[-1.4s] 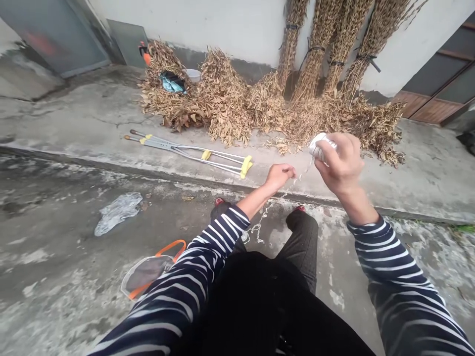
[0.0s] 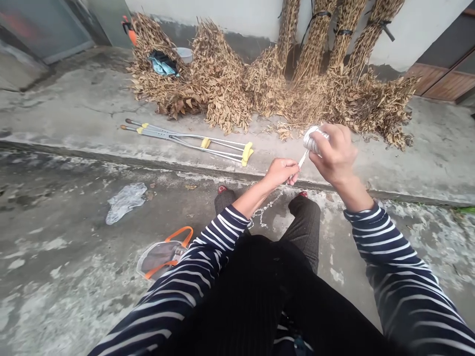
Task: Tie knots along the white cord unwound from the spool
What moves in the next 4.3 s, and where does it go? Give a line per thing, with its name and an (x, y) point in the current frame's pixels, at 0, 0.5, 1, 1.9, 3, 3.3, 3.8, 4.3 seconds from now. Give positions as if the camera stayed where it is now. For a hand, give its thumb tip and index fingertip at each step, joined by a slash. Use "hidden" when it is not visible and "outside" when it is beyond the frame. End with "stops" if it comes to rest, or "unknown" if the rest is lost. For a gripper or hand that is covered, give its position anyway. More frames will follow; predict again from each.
white cord spool: (315, 139) (320, 136) (316, 142) (290, 176) (287, 194) (291, 194) (289, 200) (305, 187)
loose white cord: (297, 168) (297, 169) (296, 173) (273, 186) (275, 202) (272, 196) stops
left hand: (297, 170)/(299, 174) (296, 172)/(298, 176) (299, 171)/(300, 174) (287, 167)/(284, 171) (283, 186)/(286, 182) (285, 188)/(286, 186) (279, 189)/(278, 192) (275, 201)/(273, 203)
right hand: (313, 147)/(309, 135) (320, 142)/(316, 131) (313, 148)/(314, 135) (289, 184)/(290, 170) (289, 200)/(287, 186) (294, 199)/(290, 187) (296, 208)/(289, 191) (308, 196)/(304, 180)

